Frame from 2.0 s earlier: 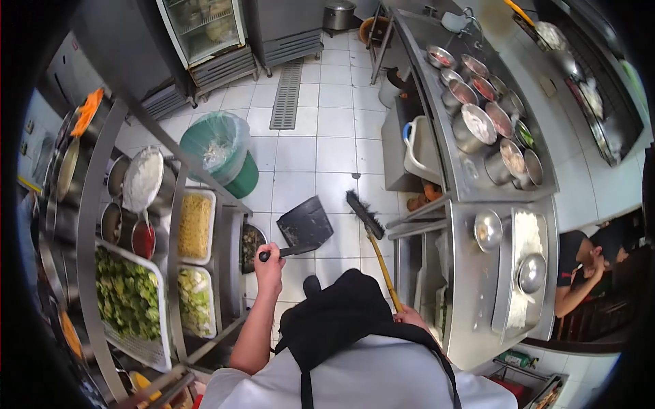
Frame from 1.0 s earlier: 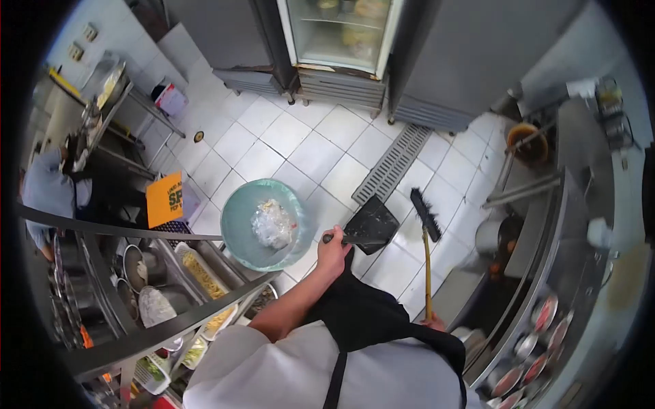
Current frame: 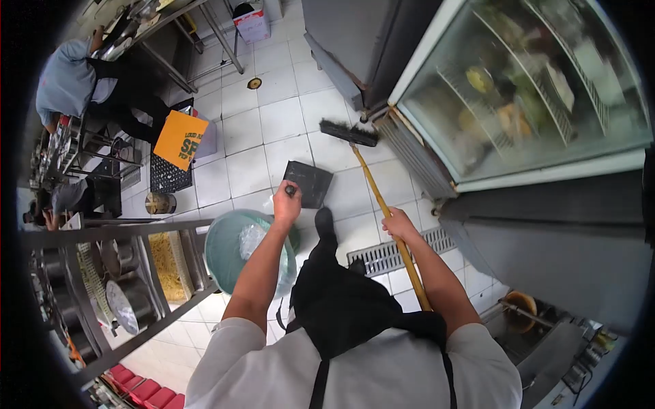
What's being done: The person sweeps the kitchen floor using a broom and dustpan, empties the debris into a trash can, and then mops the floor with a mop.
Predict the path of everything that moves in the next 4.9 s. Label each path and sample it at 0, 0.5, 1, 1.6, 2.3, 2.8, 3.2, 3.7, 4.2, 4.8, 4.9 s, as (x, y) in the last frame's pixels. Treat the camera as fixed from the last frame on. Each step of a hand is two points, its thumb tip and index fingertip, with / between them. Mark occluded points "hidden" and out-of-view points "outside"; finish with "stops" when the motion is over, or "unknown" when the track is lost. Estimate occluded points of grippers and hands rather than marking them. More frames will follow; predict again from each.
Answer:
bamboo-handled black broom: (376, 191) (329, 177) (321, 117) (339, 183) (350, 204) (359, 247) (380, 199) (390, 209) (391, 198) (354, 150) (340, 133)
black long-handled dustpan: (306, 185) (282, 153) (295, 154) (306, 183) (323, 258) (331, 284) (346, 308) (247, 230) (255, 248) (203, 122) (220, 124)
left hand: (298, 190)/(294, 188) (288, 156)/(285, 154) (296, 185)/(292, 185) (318, 213)/(316, 214) (338, 269)/(335, 269) (348, 292)/(344, 293) (345, 339)/(340, 343) (351, 381)/(349, 377) (376, 344)/(373, 339) (238, 294)/(245, 286) (211, 246)/(218, 241)
right hand: (385, 222)/(383, 218) (353, 206)/(352, 202) (341, 133)/(338, 126) (405, 193)/(397, 190) (387, 204)/(388, 202) (431, 237)/(424, 234) (418, 208)/(418, 207) (433, 219)/(434, 219) (432, 210)/(429, 207) (402, 179)/(397, 173) (388, 162)/(381, 154)

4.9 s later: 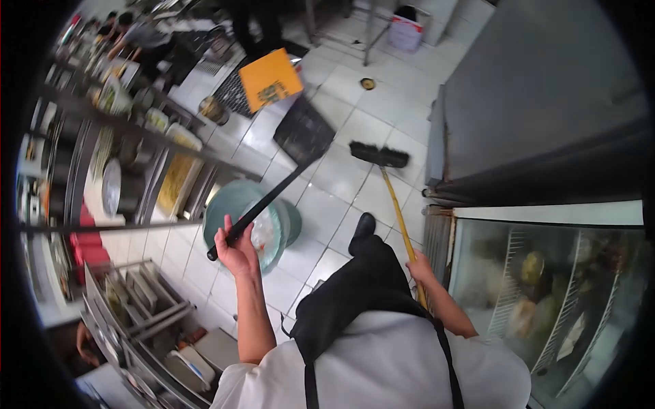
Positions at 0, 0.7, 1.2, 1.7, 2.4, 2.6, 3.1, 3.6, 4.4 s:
bamboo-handled black broom: (396, 208) (425, 43) outside outside outside outside outside outside outside
black long-handled dustpan: (303, 134) (336, 90) (378, 39) (411, 13) (451, 18) (468, 20) (492, 48) (496, 47) (494, 53)
left hand: (218, 233)/(226, 234) (298, 74)/(294, 77) (368, 7)/(363, 8) outside outside (478, 6)/(479, 4) (494, 34)/(498, 36) (502, 33)/(505, 36) (524, 19)/(522, 12)
right hand: (408, 263)/(410, 252) (445, 81)/(437, 82) outside outside outside outside outside outside unknown

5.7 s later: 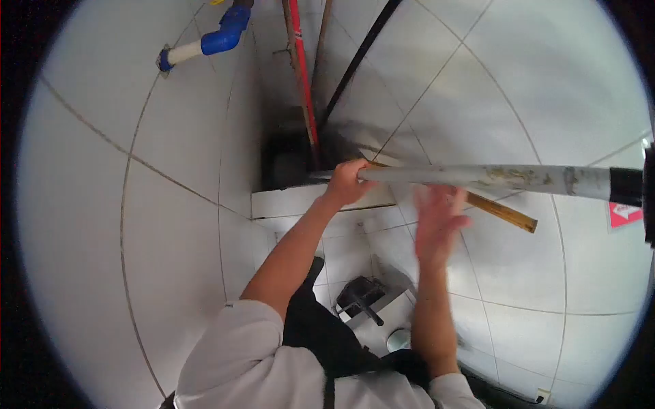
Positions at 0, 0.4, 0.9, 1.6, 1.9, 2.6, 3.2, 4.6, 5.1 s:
gray-handled string mop with yellow clamp: (409, 175) (398, 174) (384, 166) (398, 205) (399, 204) (400, 173) (398, 222) (406, 195) (406, 219)
left hand: (375, 185)/(369, 168) (355, 174)/(357, 165) (349, 166)/(347, 161) (353, 173)/(349, 167) (348, 174)/(347, 164) (352, 174)/(350, 166) (341, 167)/(331, 168) (359, 167)/(342, 175) (372, 169)/(358, 177)
right hand: (463, 214)/(448, 173) (502, 125)/(486, 152) (480, 93)/(468, 117) (469, 112)/(454, 123) (456, 112)/(441, 118) (494, 121)/(472, 143) (620, 280)/(595, 280) unknown

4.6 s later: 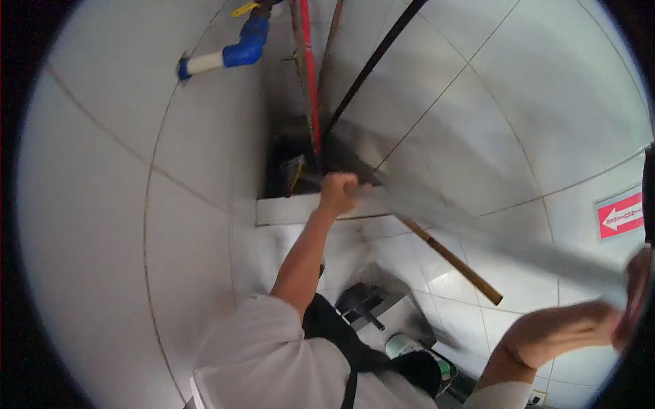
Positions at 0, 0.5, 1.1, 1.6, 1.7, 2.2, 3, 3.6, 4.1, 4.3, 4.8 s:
gray-handled string mop with yellow clamp: (409, 208) (417, 210) (410, 187) (417, 213) (413, 233) (434, 306) (438, 340) (454, 390) outside outside outside
left hand: (366, 181)/(350, 187) (379, 183)/(366, 190) (371, 185)/(363, 187) (369, 191)/(358, 193) (361, 190)/(350, 196) (382, 218)/(366, 221) (388, 229)/(375, 234) (392, 245)/(378, 251) (369, 300)/(358, 311) (350, 309)/(340, 319) (344, 375)/(329, 385)

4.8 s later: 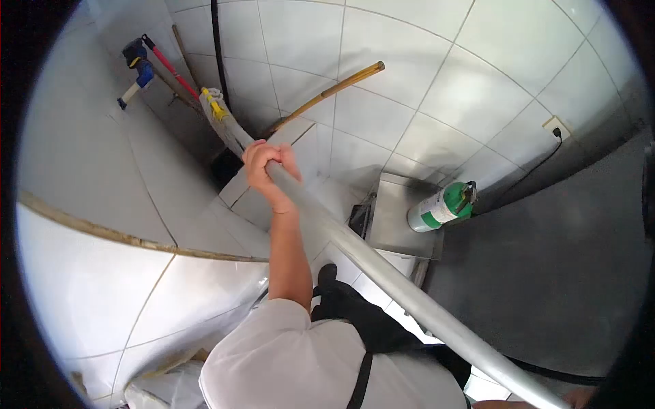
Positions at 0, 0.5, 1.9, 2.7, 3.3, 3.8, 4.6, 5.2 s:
gray-handled string mop with yellow clamp: (327, 225) (419, 298) outside outside outside outside (580, 385) (567, 373)
left hand: (285, 145)/(279, 158) (443, 275)/(435, 296) outside outside (509, 405)/(511, 405) outside/(532, 408) (569, 387)/(568, 385) (569, 372)/(568, 371)

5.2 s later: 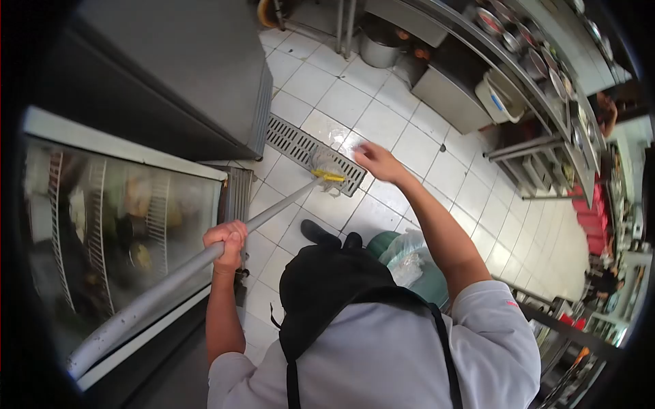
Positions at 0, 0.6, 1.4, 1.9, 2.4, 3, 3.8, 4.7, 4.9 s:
gray-handled string mop with yellow clamp: (251, 225) (222, 211) (238, 155) (238, 181) (239, 176) (250, 200) (260, 209) (427, 193) (467, 176)
left hand: (238, 232)/(232, 245) (215, 226)/(212, 237) (227, 163)/(225, 175) (235, 190)/(234, 206) (236, 185)/(236, 204) (256, 212)/(254, 228) (268, 220)/(271, 238) (374, 168)/(388, 180) (423, 161)/(436, 170)
right hand: (356, 159)/(359, 152) (421, 220)/(422, 231) (354, 110)/(358, 119) (389, 147)/(396, 151) (340, 97)/(346, 102) (376, 130)/(381, 130) (346, 116)/(351, 113) (324, 83)/(328, 83) (338, 82)/(339, 85)

